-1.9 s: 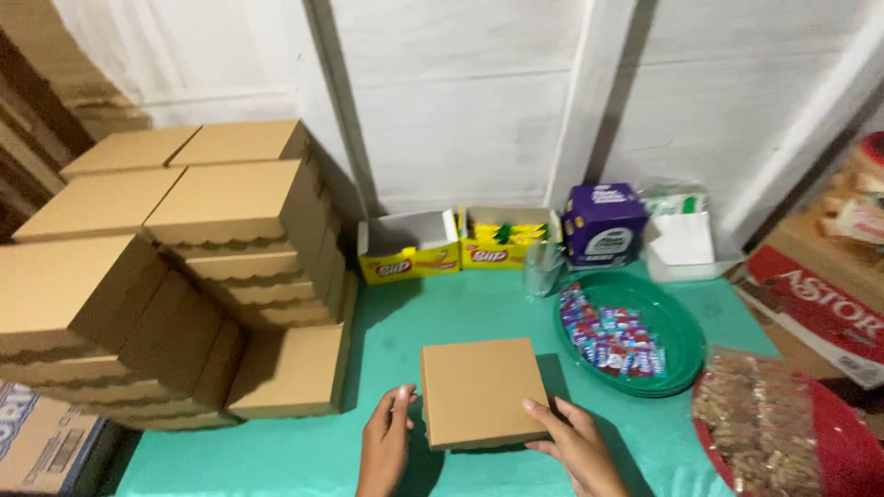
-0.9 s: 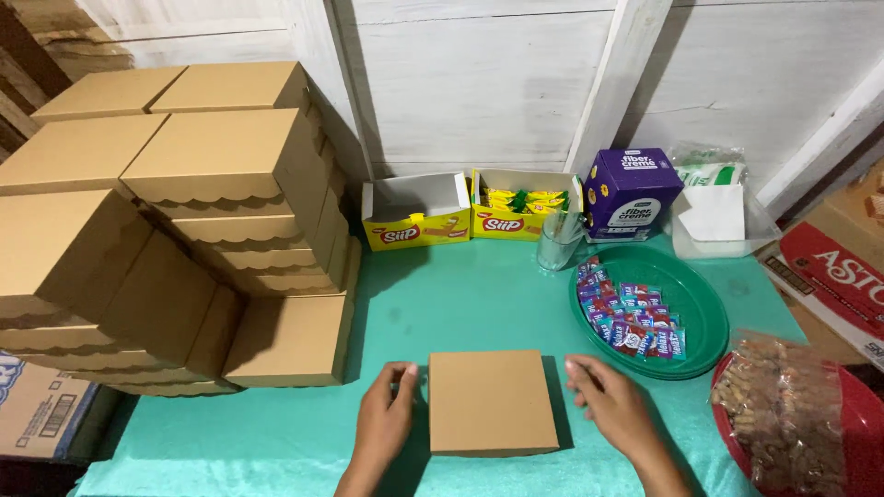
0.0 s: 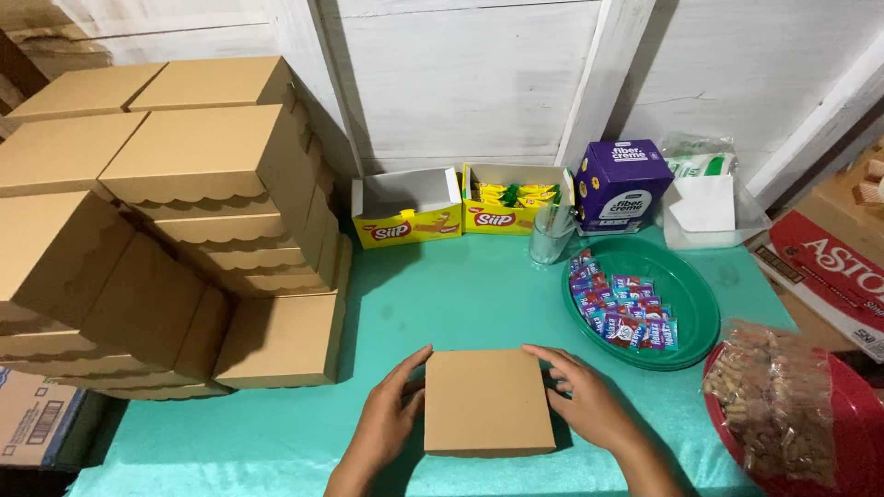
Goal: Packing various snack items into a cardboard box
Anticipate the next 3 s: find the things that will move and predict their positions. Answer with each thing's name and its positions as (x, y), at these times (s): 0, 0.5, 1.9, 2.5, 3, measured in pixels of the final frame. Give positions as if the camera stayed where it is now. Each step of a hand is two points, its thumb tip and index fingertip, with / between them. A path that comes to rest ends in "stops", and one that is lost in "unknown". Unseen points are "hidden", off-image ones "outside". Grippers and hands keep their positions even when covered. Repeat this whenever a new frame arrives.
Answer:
left hand: (423, 392)/(432, 348) (420, 388)/(426, 347) (432, 363)/(416, 393) stops
right hand: (538, 385)/(523, 346) (540, 399)/(525, 348) (531, 358)/(529, 380) (526, 360)/(553, 387) (520, 368)/(531, 384)

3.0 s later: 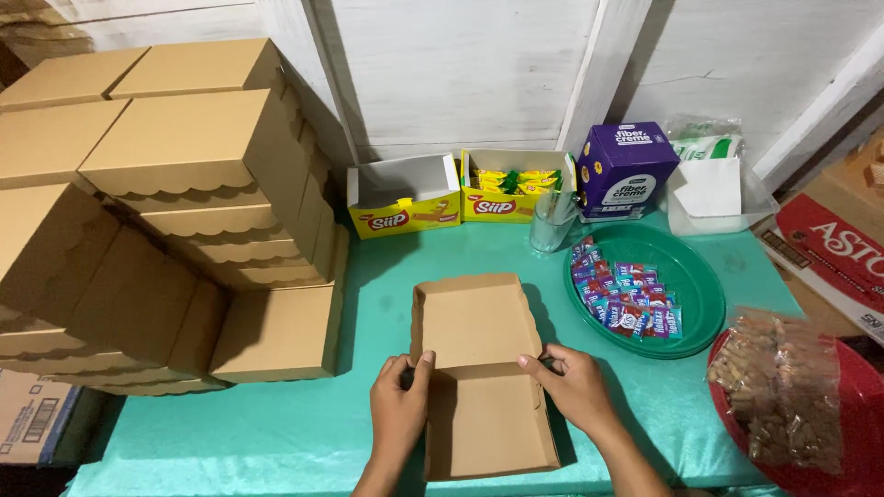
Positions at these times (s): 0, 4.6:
brown cardboard snack box: (483, 378) (481, 354)
left hand: (427, 355)/(411, 390) (433, 357)/(435, 367)
right hand: (521, 361)/(532, 377) (681, 323)/(679, 268)

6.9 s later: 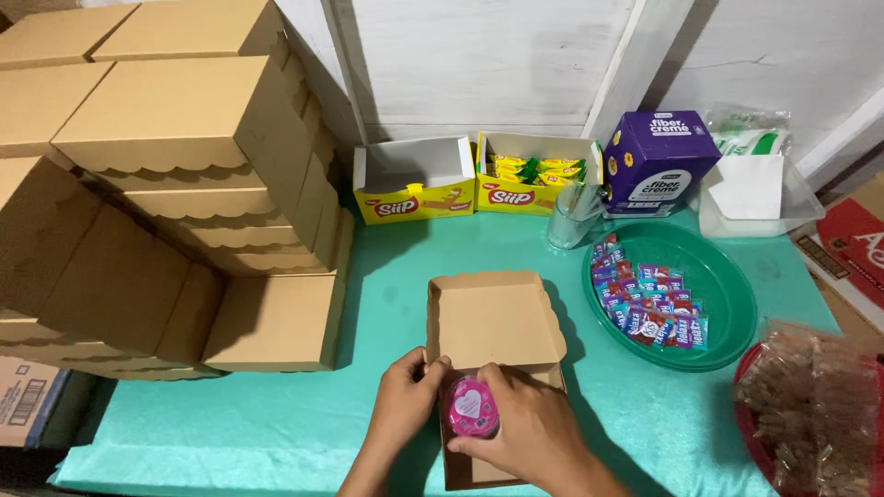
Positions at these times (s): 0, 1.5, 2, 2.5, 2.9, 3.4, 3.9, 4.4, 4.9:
brown cardboard snack box: (500, 377) hidden hidden (488, 353) (501, 364) (505, 377) stops
clear wrapped straw: hidden hidden hidden (586, 191) (560, 226) (497, 343) (493, 362) (498, 374) (495, 374)
right hand: (453, 448)/(484, 382) (571, 200)/(590, 191) (571, 203)/(570, 208) (589, 174)/(593, 175) (603, 231)/(601, 222) (526, 350)/(524, 340) (530, 370)/(520, 365) (533, 382)/(521, 378) (510, 384)/(497, 380)

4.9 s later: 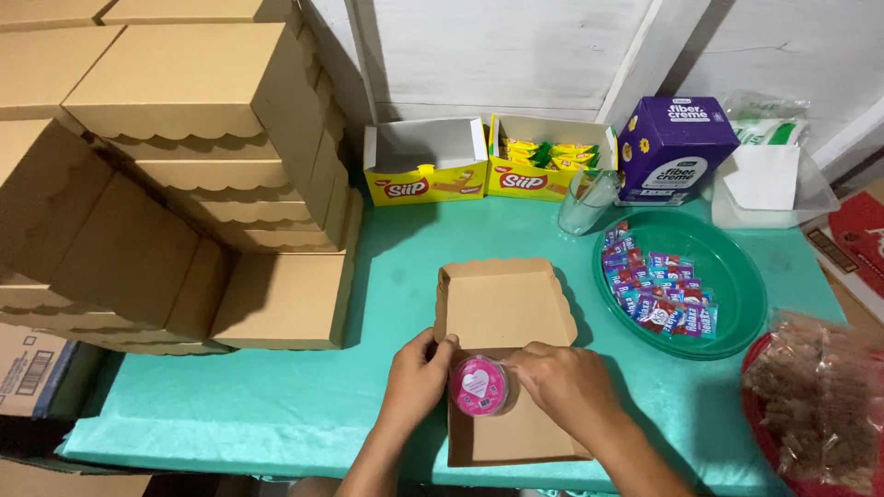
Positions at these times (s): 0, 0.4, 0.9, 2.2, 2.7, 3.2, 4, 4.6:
small clear bag of peanuts: hidden hidden hidden (849, 455) (865, 456) (780, 356) (507, 343) (498, 336)
right hand: (518, 370)/(504, 366) (504, 366)/(521, 365) (511, 365)/(515, 361) (841, 442)/(862, 434) (867, 438)/(877, 438) (789, 363)/(801, 371) (519, 345)/(529, 346) (504, 361)/(501, 346)

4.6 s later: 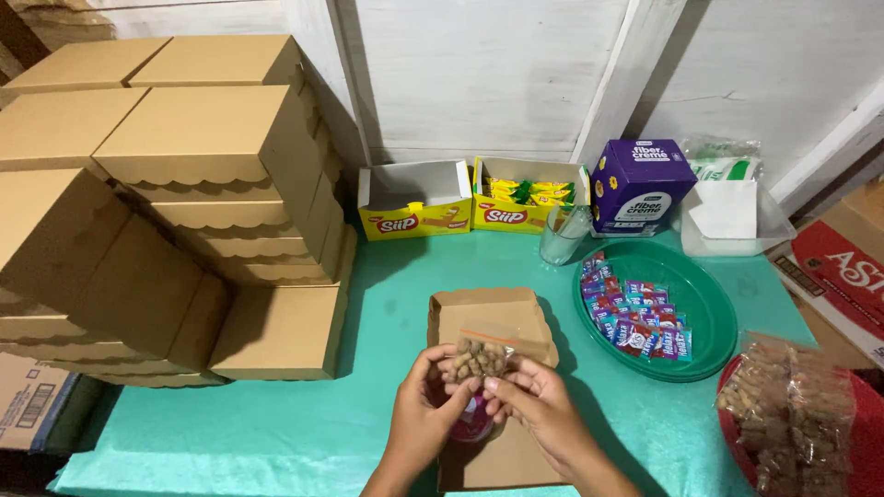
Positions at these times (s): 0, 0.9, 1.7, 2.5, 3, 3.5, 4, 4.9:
small clear bag of peanuts: (482, 359) (473, 355) (483, 366) (473, 371) (477, 380) (523, 403) (524, 406) (499, 397)
left hand: (475, 383)/(461, 353) (467, 377)/(449, 344) (478, 385)/(461, 352) (466, 380)/(453, 349) (477, 387)/(461, 353) (510, 402)/(511, 387) (502, 401)/(504, 384) (487, 394)/(490, 389)
right hand: (489, 383)/(486, 369) (478, 387)/(484, 399) (489, 375)/(486, 355) (490, 373)/(491, 366) (496, 375)/(500, 343) (538, 398)/(533, 374) (546, 405)/(550, 418) (518, 413)/(504, 408)

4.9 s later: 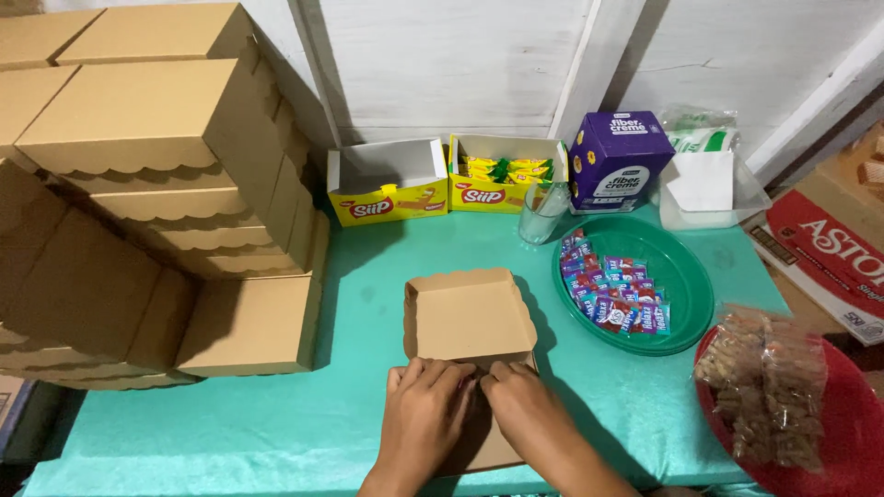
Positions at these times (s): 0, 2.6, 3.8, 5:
small clear bag of peanuts: (483, 381) (503, 389) stops
purple and teal candy packet: hidden (670, 296) (468, 349) (488, 374)
left hand: (470, 380)/(473, 375) (458, 371)/(467, 365) (458, 362)/(451, 338) (477, 380)/(463, 377)
right hand: (503, 396)/(489, 391) (659, 296)/(672, 290) (486, 356)/(499, 338) (497, 376)/(492, 358)

